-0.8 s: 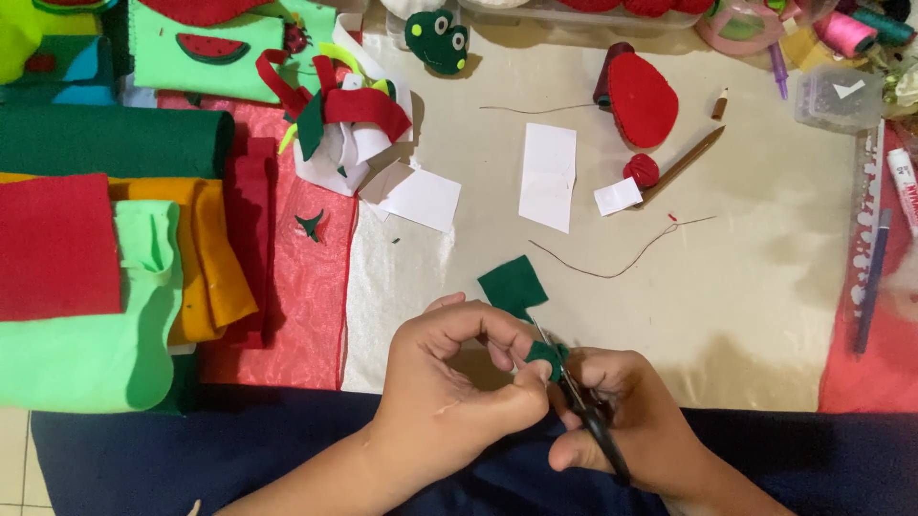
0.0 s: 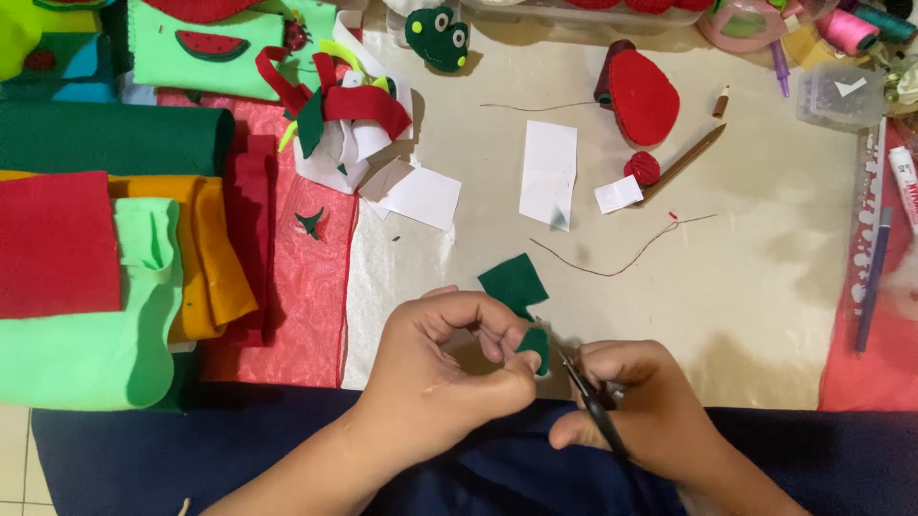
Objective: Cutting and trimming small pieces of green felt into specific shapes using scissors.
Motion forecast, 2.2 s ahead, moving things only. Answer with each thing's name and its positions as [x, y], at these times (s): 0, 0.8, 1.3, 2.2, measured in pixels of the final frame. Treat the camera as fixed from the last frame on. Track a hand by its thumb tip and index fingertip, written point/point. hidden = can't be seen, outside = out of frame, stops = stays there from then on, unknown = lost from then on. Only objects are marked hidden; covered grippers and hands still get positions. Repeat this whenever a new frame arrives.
black-handled scissors: [590, 400] [601, 428] [661, 425] outside
small rounded green felt piece: [534, 350] [556, 427] [563, 418] outside
left hand: [532, 365]/[517, 361] [561, 442]/[540, 423] [567, 434]/[537, 415] outside
right hand: [556, 436]/[612, 415] [543, 497]/[646, 439] [600, 484]/[659, 419] outside

